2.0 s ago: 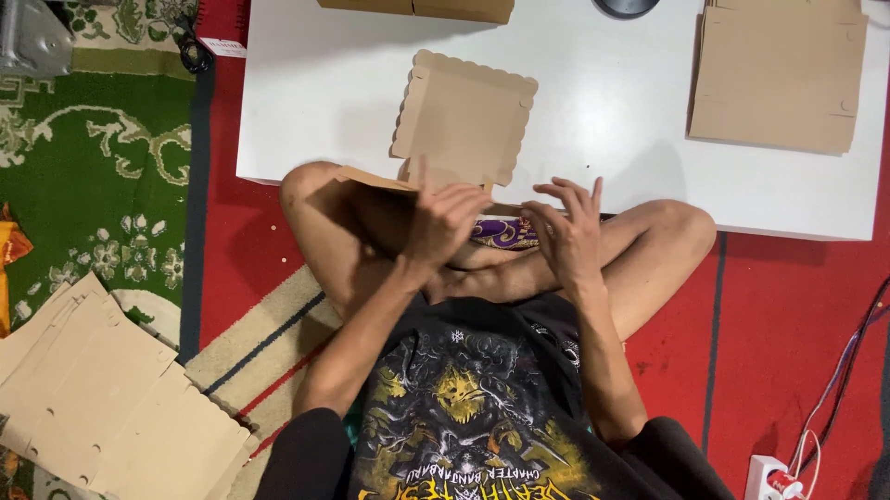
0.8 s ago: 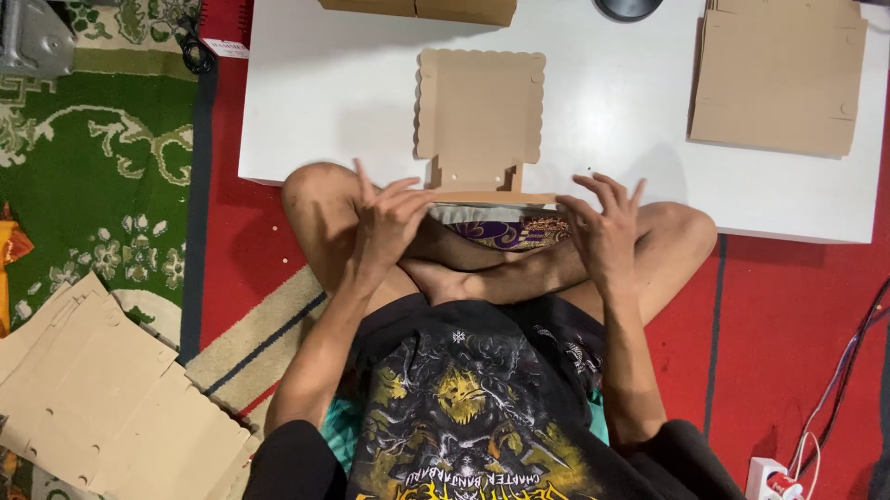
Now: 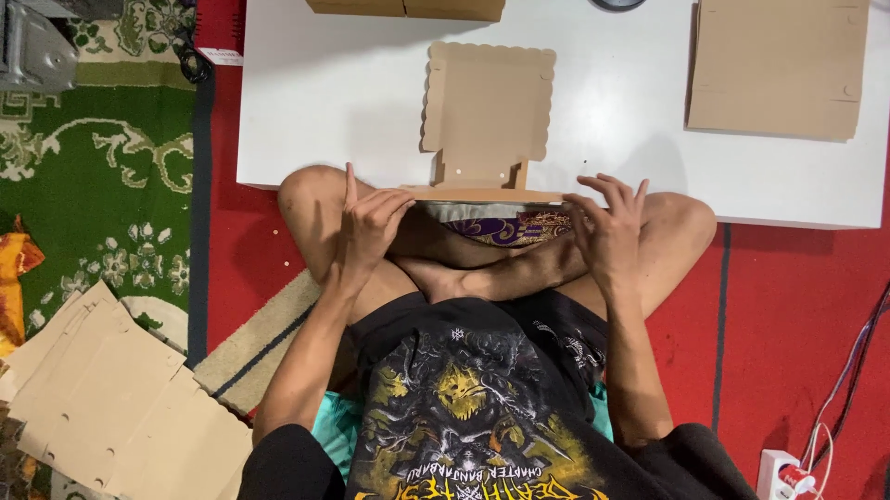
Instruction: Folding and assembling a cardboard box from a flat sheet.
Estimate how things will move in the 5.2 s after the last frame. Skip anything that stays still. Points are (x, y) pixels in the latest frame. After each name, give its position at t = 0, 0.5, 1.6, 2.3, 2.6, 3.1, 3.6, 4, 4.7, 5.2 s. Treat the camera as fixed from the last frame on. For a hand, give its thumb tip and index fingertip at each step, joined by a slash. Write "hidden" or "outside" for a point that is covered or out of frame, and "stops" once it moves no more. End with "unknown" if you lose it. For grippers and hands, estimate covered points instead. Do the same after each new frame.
left hand: (412, 200)/(412, 198) (436, 204)/(439, 200) (426, 208)/(429, 204) (449, 200)/(459, 194) (478, 205)/(483, 203) (458, 210)/(461, 206) (418, 204)/(417, 201) (485, 210)/(490, 208) (461, 217)/(465, 211) (455, 201)/(458, 197)
right hand: (568, 206)/(566, 201) (528, 207)/(523, 201) (532, 212)/(533, 206) (540, 209)/(536, 204) (516, 214)/(515, 209) (513, 215)/(512, 209) (560, 213)/(556, 206) (506, 221)/(507, 216) (486, 217)/(483, 212) (535, 209)/(533, 206)

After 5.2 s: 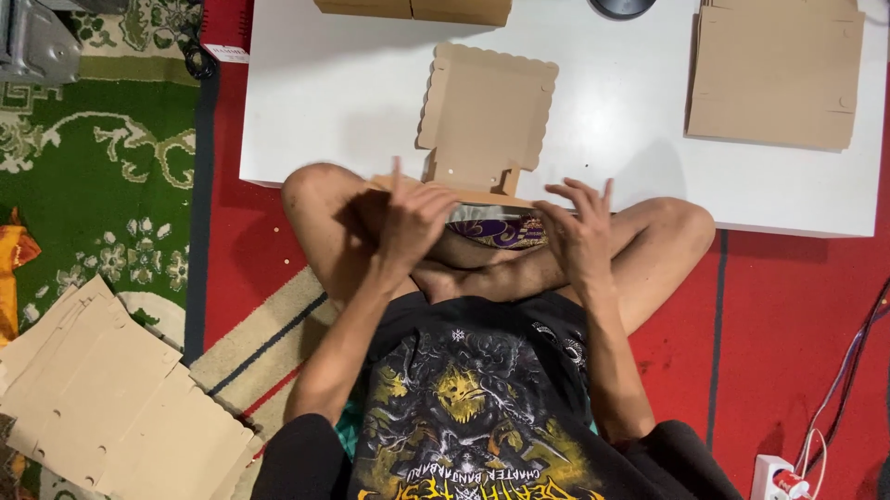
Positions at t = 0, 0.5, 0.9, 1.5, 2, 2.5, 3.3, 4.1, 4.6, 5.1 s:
scalloped brown cardboard box blank: (477, 157) (488, 161) (496, 164) (479, 158) (486, 158) (492, 165) (464, 163) (499, 164) (482, 156) (484, 163)
left hand: (459, 201)/(462, 197) (433, 205)/(434, 200) (475, 219)/(478, 215) (453, 206)/(454, 201) (423, 206)/(422, 203) (473, 223)/(479, 215) (491, 218)/(496, 215) (478, 222)/(482, 218) (427, 199)/(426, 199) (445, 206)/(452, 201)
right hand: (538, 211)/(536, 208) (562, 213)/(560, 207) (496, 219)/(494, 214) (531, 217)/(529, 214) (553, 217)/(550, 211) (501, 221)/(494, 213) (503, 221)/(500, 214) (491, 223)/(487, 216) (559, 216)/(553, 209) (548, 221)/(545, 215)

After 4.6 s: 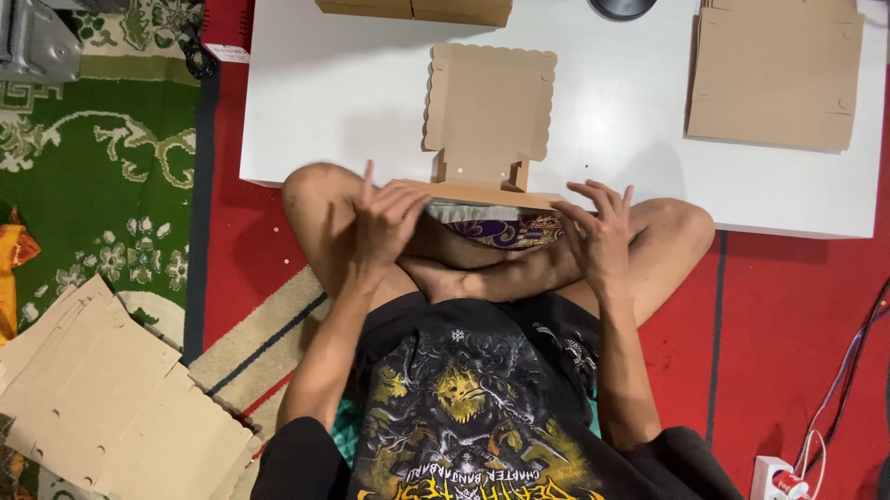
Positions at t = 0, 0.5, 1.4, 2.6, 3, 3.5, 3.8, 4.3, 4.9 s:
scalloped brown cardboard box blank: (483, 154) (485, 162) (481, 159) (497, 168) (474, 159) (457, 161) (486, 159) (489, 174) (471, 170)
left hand: (428, 198)/(426, 197) (446, 205)/(453, 200) (413, 198)/(412, 195) (473, 224)/(475, 221) (407, 204)/(407, 201) (496, 222)/(499, 219) (427, 210)/(426, 208) (478, 224)/(480, 220) (453, 209)/(455, 205)
right hand: (560, 215)/(554, 208) (549, 220)/(545, 214) (560, 211)/(556, 207) (500, 225)/(494, 219) (565, 214)/(560, 208) (508, 225)/(506, 218) (564, 216)/(562, 209) (496, 225)/(491, 219) (550, 215)/(546, 211)

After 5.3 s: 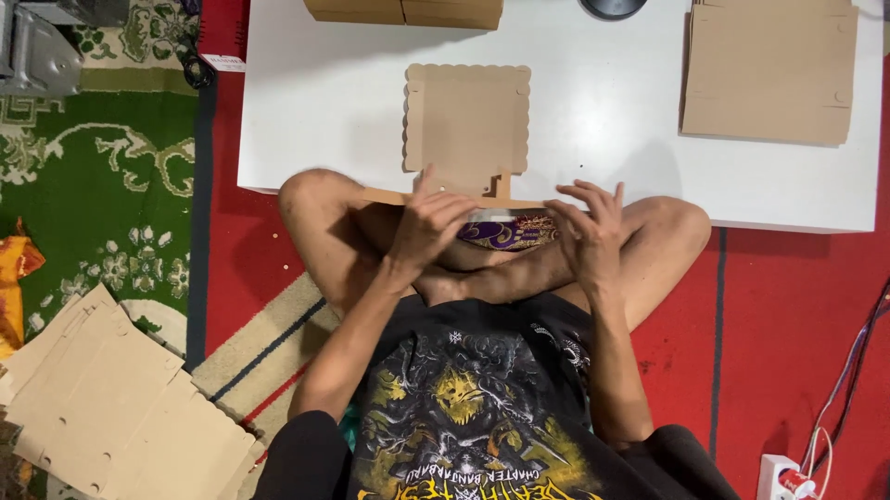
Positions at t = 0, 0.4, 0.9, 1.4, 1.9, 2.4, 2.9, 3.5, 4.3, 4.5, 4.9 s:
scalloped brown cardboard box blank: (464, 168) (477, 162) (474, 160) (474, 160) (478, 163) (476, 164) (476, 161) (478, 161) (476, 156) (480, 154) (469, 154)
left hand: (475, 212)/(480, 206) (424, 205)/(429, 201) (420, 204)/(424, 199) (422, 205)/(427, 200) (428, 208)/(431, 205) (433, 204)/(432, 183) (437, 206)/(424, 165) (445, 208)/(436, 173) (443, 211)/(443, 207) (460, 217)/(461, 214) (428, 207)/(427, 204)
right hand: (551, 209)/(546, 205) (553, 210)/(552, 206) (552, 205)/(545, 197) (541, 209)/(536, 208) (547, 209)/(541, 200) (542, 214)/(536, 206) (539, 212)/(533, 200) (539, 214)/(533, 202) (516, 216)/(515, 211) (483, 222)/(482, 217) (550, 216)/(546, 212)

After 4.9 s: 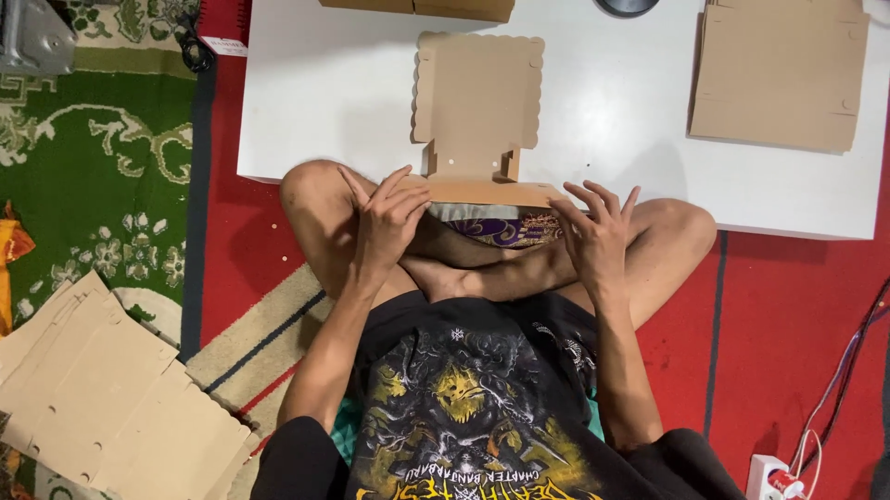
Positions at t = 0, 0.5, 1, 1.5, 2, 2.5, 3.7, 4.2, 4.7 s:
scalloped brown cardboard box blank: (474, 146) (477, 143) (500, 144) (479, 147) (489, 148) (505, 150) (509, 144) (493, 141) (482, 145)
left hand: (431, 200)/(430, 197) (452, 206)/(460, 199) (472, 216)/(477, 213) (443, 206)/(443, 203) (441, 203)/(442, 199) (456, 214)/(460, 209) (421, 201)/(423, 195) (502, 215)/(491, 189) (494, 222)/(477, 168)
right hand: (555, 211)/(552, 207) (551, 213)/(549, 205) (491, 221)/(485, 214) (548, 216)/(542, 212) (555, 215)/(553, 207) (492, 219)/(489, 213) (584, 208)/(580, 201) (535, 219)/(533, 210) (531, 215)/(536, 200)

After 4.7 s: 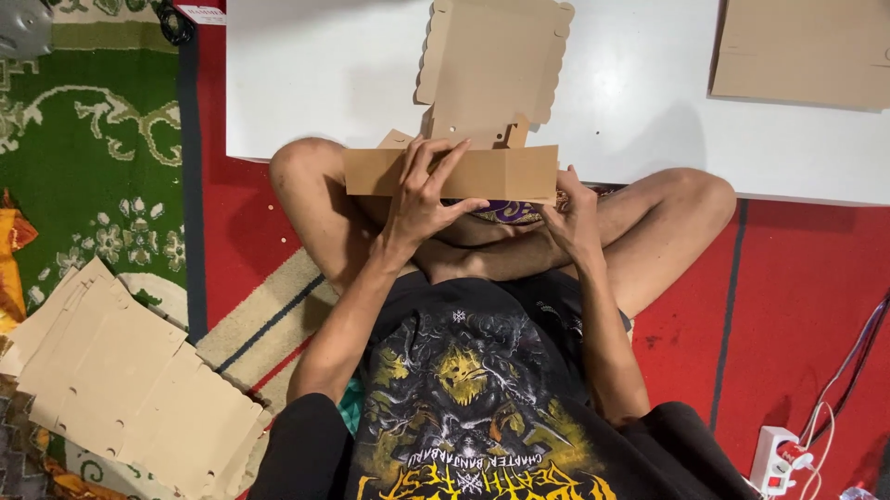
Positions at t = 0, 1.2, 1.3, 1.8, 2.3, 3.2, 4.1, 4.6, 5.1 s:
scalloped brown cardboard box blank: (476, 118) (569, 132) (565, 134) (548, 122) (550, 157) (558, 164) (526, 153) (526, 139) (524, 139)
left hand: (490, 201)/(471, 144) (449, 191)/(448, 174) (453, 189)/(456, 186) (426, 184)/(427, 178) (408, 192)/(378, 166) (450, 210)/(444, 188) (447, 215)/(471, 196) (444, 208)/(466, 191) (429, 206)/(457, 194)
right hand: (529, 193)/(534, 177) (529, 177)/(524, 164) (531, 172)/(527, 158) (524, 173)/(519, 142) (537, 179)/(525, 172) (556, 187)/(544, 184) (547, 177)/(535, 173) (474, 196)/(462, 187) (560, 163)/(556, 158)

